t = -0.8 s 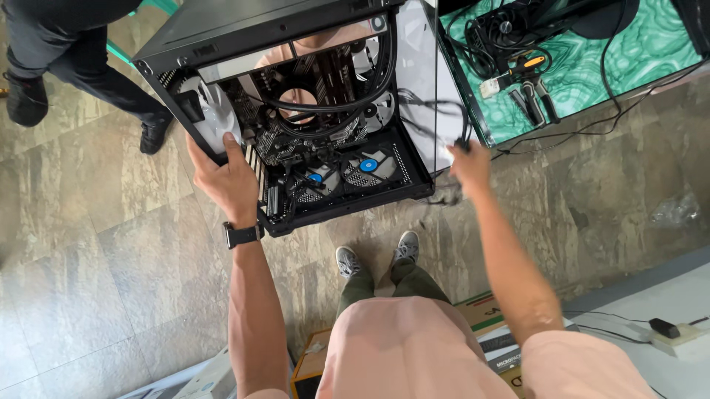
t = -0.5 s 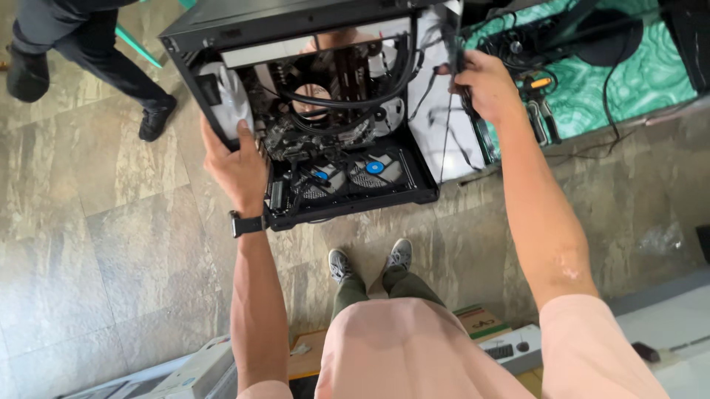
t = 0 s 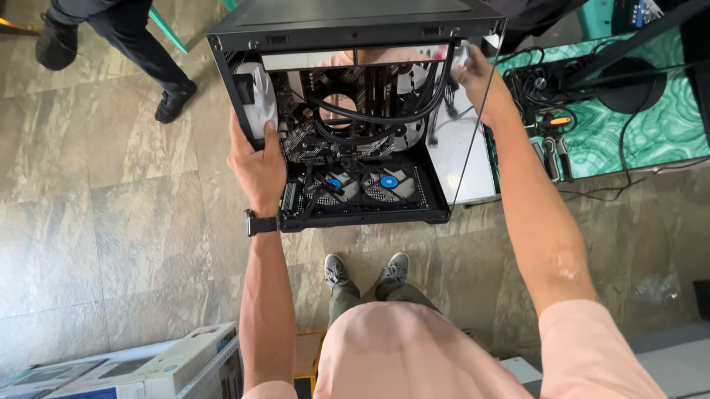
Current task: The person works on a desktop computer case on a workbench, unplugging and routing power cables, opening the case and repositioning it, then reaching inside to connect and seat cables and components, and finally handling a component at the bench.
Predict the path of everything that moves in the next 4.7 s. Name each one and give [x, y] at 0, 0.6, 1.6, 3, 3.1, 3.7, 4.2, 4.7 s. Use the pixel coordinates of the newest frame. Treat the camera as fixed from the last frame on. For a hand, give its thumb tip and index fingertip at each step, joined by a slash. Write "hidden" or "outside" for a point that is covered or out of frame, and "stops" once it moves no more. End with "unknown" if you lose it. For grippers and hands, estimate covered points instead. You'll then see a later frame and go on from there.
bundle of black power cables: [453, 86] [460, 86] hidden [464, 67] stops
brush with black and orange handle: [548, 123] [548, 123] [548, 123] [548, 123] [548, 123] [551, 126] [558, 127] [573, 130]
left hand: [269, 123]/[236, 99] [277, 135]/[239, 121] [303, 169]/[281, 162] [455, 212]/[454, 205] [496, 196]/[495, 187] [552, 120]/[561, 96] [583, 99]/[593, 42] [584, 101]/[586, 36]
right hand: [446, 58]/[465, 33] [463, 104]/[473, 55] [454, 141]/[451, 132] [521, 158]/[517, 145] [540, 153]/[536, 140] [580, 121]/[578, 103] [554, 135]/[549, 120] [568, 135]/[575, 117]

